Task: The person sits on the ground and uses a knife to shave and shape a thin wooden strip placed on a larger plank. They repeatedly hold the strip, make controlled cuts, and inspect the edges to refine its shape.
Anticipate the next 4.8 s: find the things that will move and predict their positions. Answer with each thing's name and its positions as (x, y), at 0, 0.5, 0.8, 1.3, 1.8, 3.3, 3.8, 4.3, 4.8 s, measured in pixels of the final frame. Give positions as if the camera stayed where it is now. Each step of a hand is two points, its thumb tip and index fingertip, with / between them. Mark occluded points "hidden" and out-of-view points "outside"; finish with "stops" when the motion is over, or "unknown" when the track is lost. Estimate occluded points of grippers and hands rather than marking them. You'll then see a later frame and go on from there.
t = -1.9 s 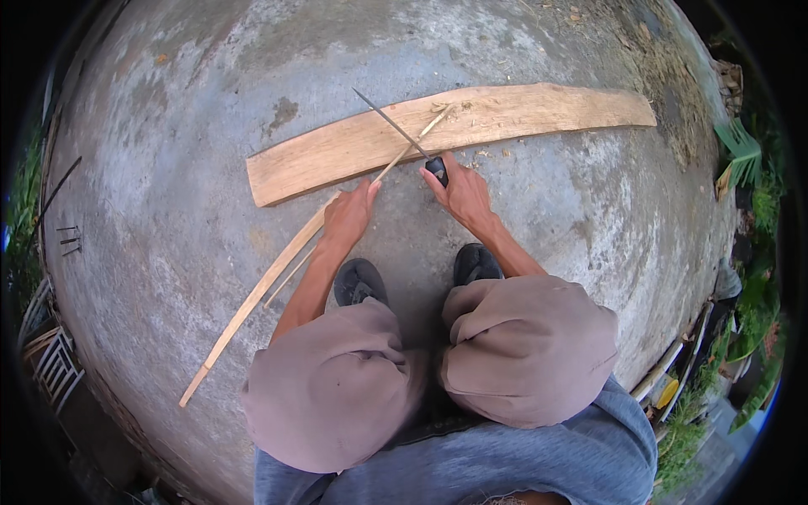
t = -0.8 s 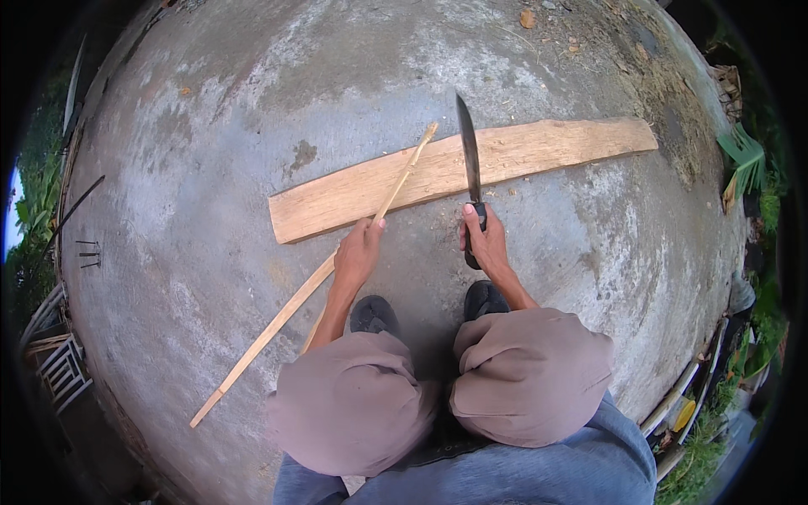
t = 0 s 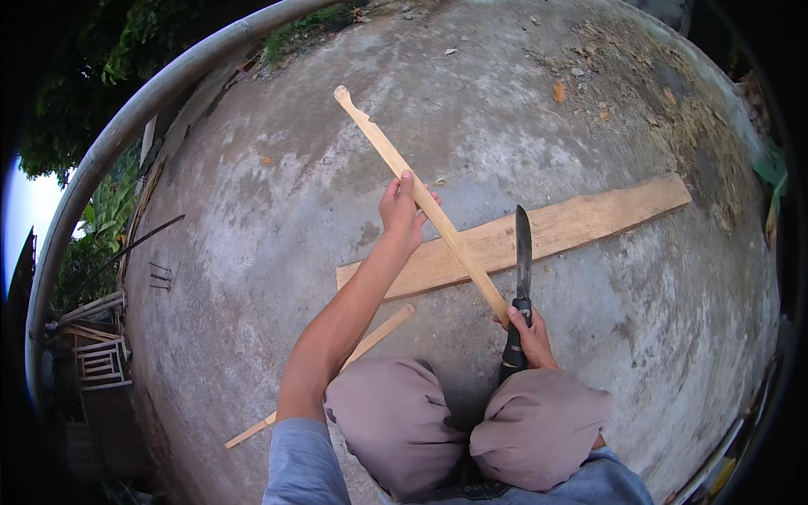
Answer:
black-handled knife: (524, 288) (582, 289) (592, 309) (597, 317) (604, 323) (595, 320) (606, 322) (586, 308) (584, 254)
thin wooden strip with notched handle: (428, 205) (477, 207) (495, 224) (501, 255) (509, 259) (505, 254) (479, 140) (464, 158) (467, 152)
left hand: (409, 171)/(416, 178) (396, 127)/(417, 135) (422, 121)/(439, 136) (437, 171)/(439, 177) (453, 187)/(451, 192) (444, 171)/(442, 178) (369, 79)/(368, 87) (367, 98)/(365, 104) (375, 91)/(375, 99)
right hand: (512, 306)/(509, 308) (553, 318)/(562, 319) (561, 336)/(571, 338) (568, 339)/(583, 343) (574, 343)/(587, 347) (570, 342)/(583, 344) (582, 337)/(587, 343) (566, 324)/(569, 331) (576, 276)/(572, 284)

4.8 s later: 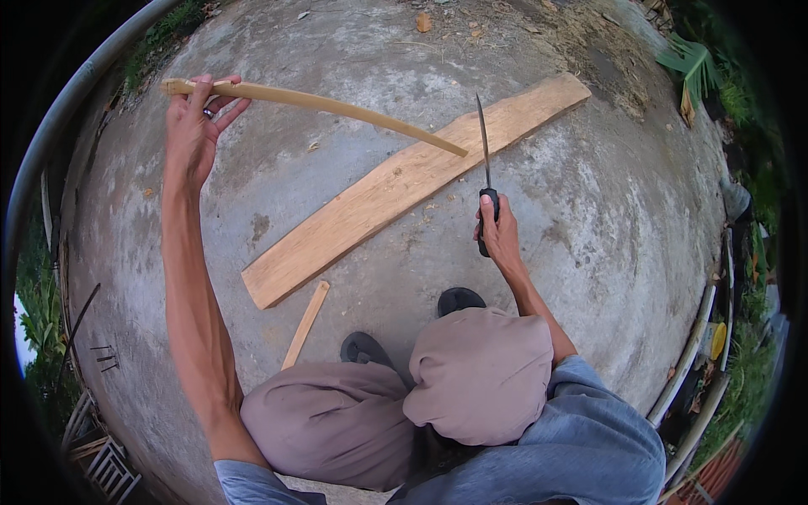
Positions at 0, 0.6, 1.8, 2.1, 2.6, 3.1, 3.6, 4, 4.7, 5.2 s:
black-handled knife: (487, 172) (475, 163) (481, 144) (480, 145) (485, 140) (473, 163) (476, 155) (478, 172) (434, 161) (435, 170)
thin wooden strip with notched handle: (323, 104) (331, 96) (325, 111) (321, 120) (322, 119) (328, 125) (322, 134) (333, 192) (356, 268) (359, 265)
left hand: (210, 76)/(213, 84) (214, 60)/(217, 68) (205, 88)/(210, 97) (202, 103)/(208, 107) (203, 105)/(209, 108) (208, 114)/(214, 117) (206, 131)/(212, 132) (225, 233)/(230, 232) (286, 345)/(293, 339) (283, 345)/(291, 340)
right hand: (485, 196)/(484, 205) (475, 174)/(477, 194) (481, 163)/(473, 179) (479, 165)/(471, 184) (478, 163)/(472, 180) (473, 169)/(470, 188) (474, 173)/(468, 193) (482, 182)/(475, 202) (440, 200)/(455, 198) (443, 202)/(459, 200)

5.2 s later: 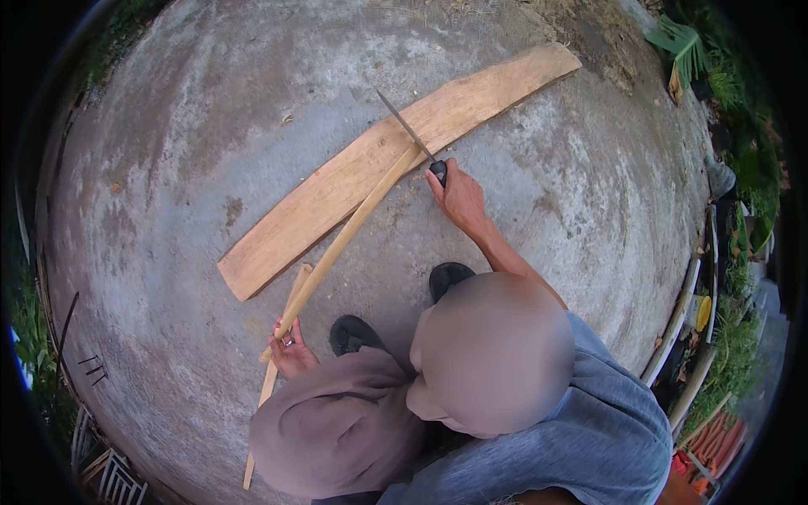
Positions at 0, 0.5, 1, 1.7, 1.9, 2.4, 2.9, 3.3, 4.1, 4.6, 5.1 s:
black-handled knife: (417, 139) (420, 143) (415, 149) (408, 156) (385, 155) (384, 159) (398, 161) (392, 155) (390, 156) (402, 155) (388, 158)
thin wooden strip with notched handle: (338, 245) (335, 249) (338, 252) (342, 263) (340, 276) (337, 276) (342, 274) (341, 274) (343, 277) (333, 271) (323, 263)
left hand: (267, 339)/(275, 332) (260, 341)/(266, 335) (272, 341)/(281, 335) (345, 266)/(342, 275) (343, 279)/(336, 285) (343, 278)/(333, 279) (345, 277)/(335, 279) (346, 278)/(337, 280) (346, 280)/(339, 284) (338, 273)/(329, 267) (325, 269)/(321, 262)
right hand: (426, 173)/(443, 170) (428, 176)/(445, 176) (430, 179)/(444, 181) (424, 190)/(441, 186) (406, 195)/(424, 189) (405, 198)/(424, 193) (409, 196)/(427, 191) (411, 192)/(428, 190) (407, 195)/(423, 191) (416, 188)/(433, 186) (417, 189)/(435, 180)

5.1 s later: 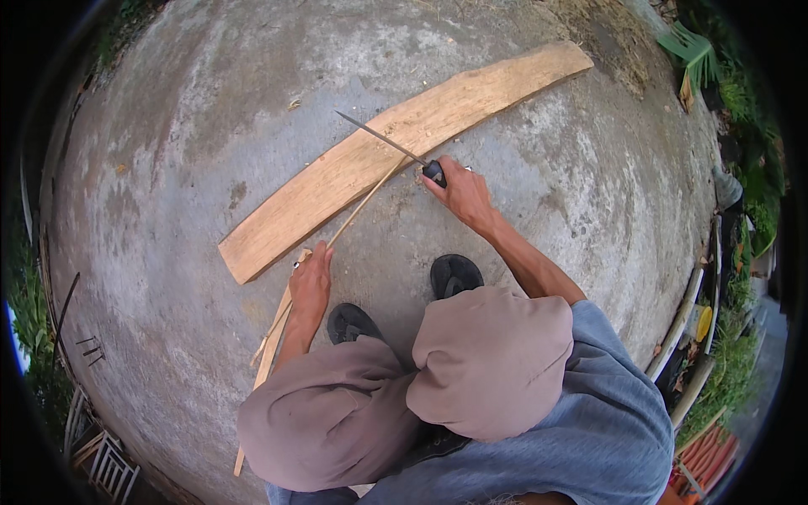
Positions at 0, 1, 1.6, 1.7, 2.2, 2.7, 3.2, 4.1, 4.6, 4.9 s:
black-handled knife: (398, 146) (400, 148) (410, 146) (403, 144) (427, 155) (397, 155) (393, 156) (423, 156) (417, 172) (417, 172)
thin wooden strip with notched handle: (327, 247) (325, 247) (326, 245) (323, 247) (316, 249) (308, 258) (311, 260) (250, 241) (287, 245) (315, 238)
left hand: (328, 254)/(325, 246) (324, 252)/(322, 244) (327, 252)/(323, 242) (324, 253)/(320, 243) (328, 250)/(323, 224) (327, 246)/(321, 227) (327, 250)/(321, 231) (197, 247)/(210, 225) (238, 242)/(260, 230) (294, 224)/(317, 225)
right hand: (425, 178)/(444, 170) (430, 180)/(449, 174) (433, 178)/(452, 171) (429, 180)/(447, 171) (427, 182)/(441, 190) (426, 191)/(444, 182) (426, 186)/(444, 178) (432, 184)/(452, 186) (377, 227)/(383, 220) (364, 274)/(375, 293)

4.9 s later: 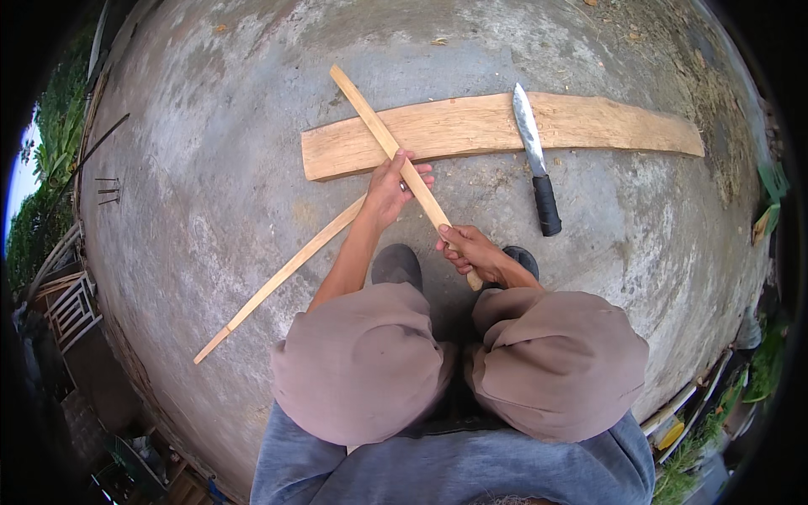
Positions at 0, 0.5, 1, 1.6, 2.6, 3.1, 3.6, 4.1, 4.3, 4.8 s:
black-handled knife: (537, 160) (537, 160) (537, 160) (537, 160) (537, 160) (537, 160) (537, 160) (538, 160) (538, 154) (478, 135)
thin wooden strip with notched handle: (408, 170) (410, 166) (388, 165) (454, 111) (455, 123) (471, 131) (472, 132) (483, 123) (492, 122) (494, 114)
left hand: (393, 147)/(413, 159) (417, 158)/(427, 180) (388, 154)/(408, 175) (425, 190)/(432, 195) (431, 205)/(437, 210) (435, 208)/(441, 212) (465, 222)/(468, 228) (432, 196)/(424, 194) (440, 179)/(432, 177) (446, 163)/(438, 170)
right hand: (440, 227)/(440, 249) (477, 212)/(469, 248) (473, 187)/(475, 227) (475, 192)/(463, 199) (477, 176)/(451, 201) (492, 173)/(472, 206) (470, 197)/(462, 200) (536, 188)/(557, 169) (533, 189)/(552, 176) (483, 180)/(497, 176)

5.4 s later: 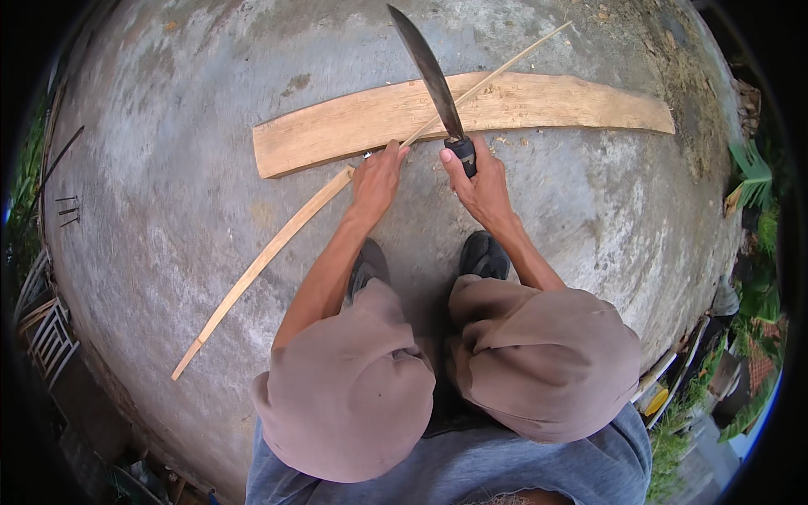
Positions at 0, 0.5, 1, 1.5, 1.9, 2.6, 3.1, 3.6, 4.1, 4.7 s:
black-handled knife: (442, 97) (432, 124) (432, 129) (406, 125) (410, 128) (418, 128) (429, 134) (437, 119) (440, 112) (416, 130)
right hand: (441, 152)/(455, 148) (431, 157)/(443, 165) (431, 150)/(436, 165) (430, 166)/(447, 155) (431, 174)/(447, 163) (430, 165)/(448, 160) (424, 153)/(438, 165) (434, 142)/(441, 155) (433, 145)/(442, 159) (427, 165)/(449, 160)

